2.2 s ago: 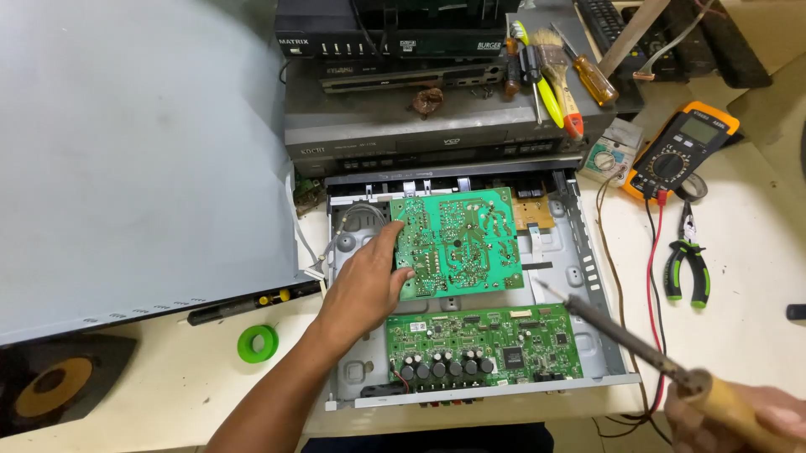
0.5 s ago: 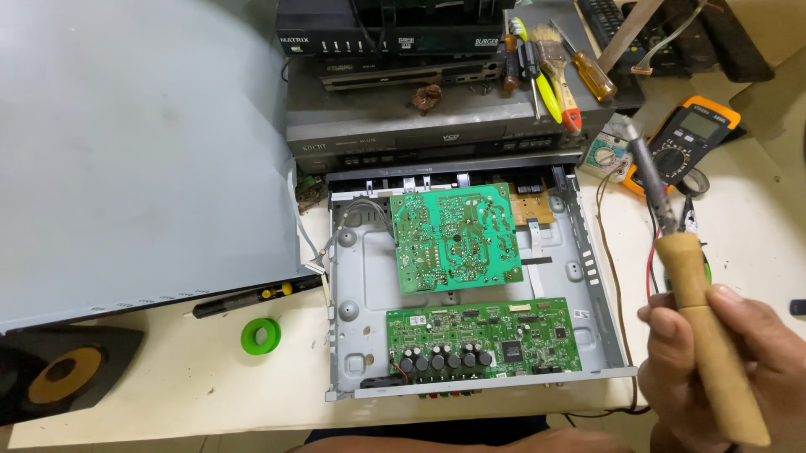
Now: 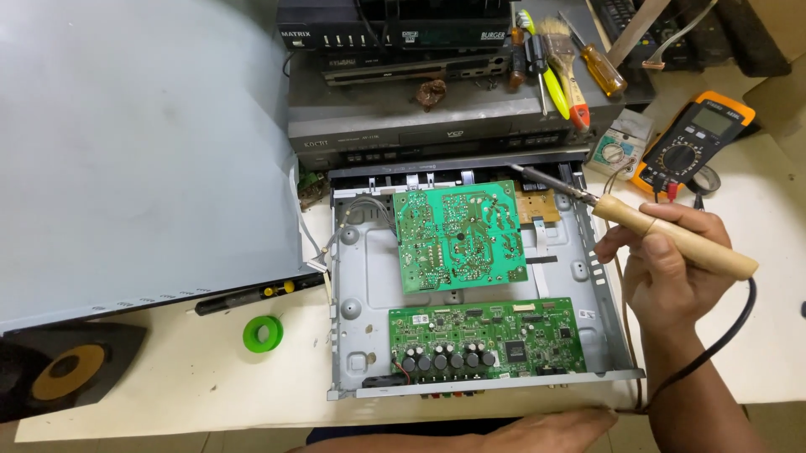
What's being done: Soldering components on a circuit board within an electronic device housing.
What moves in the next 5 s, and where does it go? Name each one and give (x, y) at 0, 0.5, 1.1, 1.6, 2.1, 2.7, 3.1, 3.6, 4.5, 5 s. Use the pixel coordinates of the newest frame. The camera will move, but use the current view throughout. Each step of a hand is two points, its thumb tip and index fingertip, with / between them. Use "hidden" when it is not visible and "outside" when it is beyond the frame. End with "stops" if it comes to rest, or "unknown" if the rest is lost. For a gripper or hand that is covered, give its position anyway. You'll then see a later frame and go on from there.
soldering iron with wooden handle: (620, 214) (627, 203) (612, 219) (601, 224) stops
left hand: outside/(617, 426) outside/(467, 429) (287, 321)/(269, 306) (285, 316)/(270, 300) (283, 317)/(267, 301) (285, 317)/(267, 302) stops
right hand: (655, 238)/(653, 213) (667, 201)/(646, 195) (648, 212)/(629, 210) (633, 217)/(617, 216) (631, 217)/(617, 215) stops

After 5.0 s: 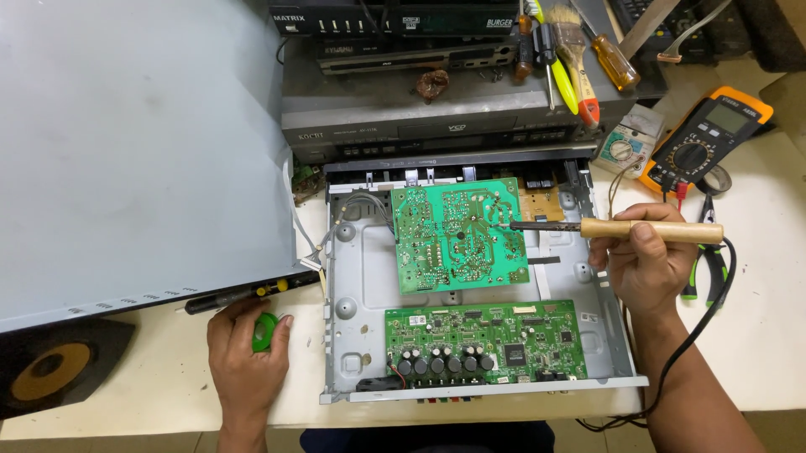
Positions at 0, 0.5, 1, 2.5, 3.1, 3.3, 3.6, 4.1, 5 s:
soldering iron with wooden handle: (606, 229) (606, 226) (605, 227) (606, 229) (605, 218) (599, 204) (601, 206) (608, 212) (604, 213)
green solder wire spool: (264, 332) (263, 330) (267, 329) (392, 235) (407, 220) (412, 215) (419, 208) (416, 213) hidden
left hand: (285, 316)/(265, 302) (285, 315)/(265, 299) (282, 311)/(271, 297) (410, 230)/(403, 219) (418, 209)/(415, 209) (431, 190)/(427, 192) (434, 198)/(428, 194) (423, 199)/(423, 197) (429, 195)/(428, 196)
right hand: (640, 225)/(625, 220) (638, 225)/(622, 218) (639, 223)/(623, 217) (638, 225)/(623, 219) (638, 215)/(626, 209) (632, 201)/(621, 194) (636, 197)/(620, 197) (646, 202)/(628, 204) (640, 205)/(624, 206)

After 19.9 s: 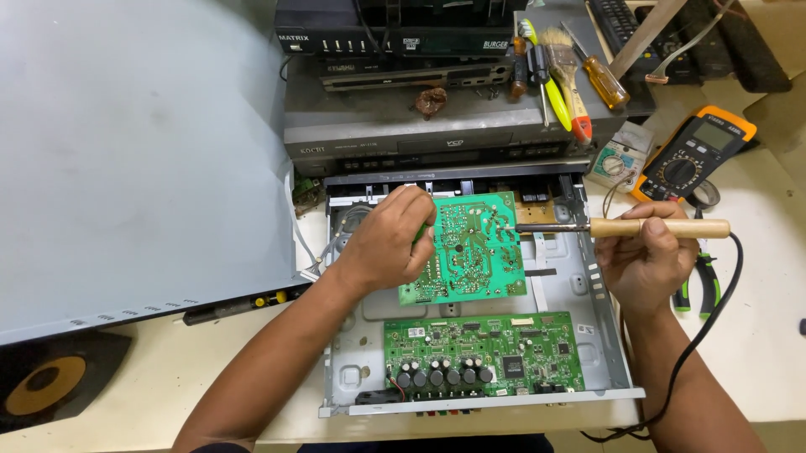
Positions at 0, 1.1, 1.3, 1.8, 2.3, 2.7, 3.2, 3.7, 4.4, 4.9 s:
left hand: (425, 232)/(426, 227) (427, 214)/(420, 220) (429, 215)/(417, 220) (428, 213)/(422, 220) (415, 201)/(420, 211) (415, 201)/(415, 200) (400, 221)/(398, 222) (428, 209)/(424, 217) (461, 197)/(453, 197) (471, 194)/(467, 200)

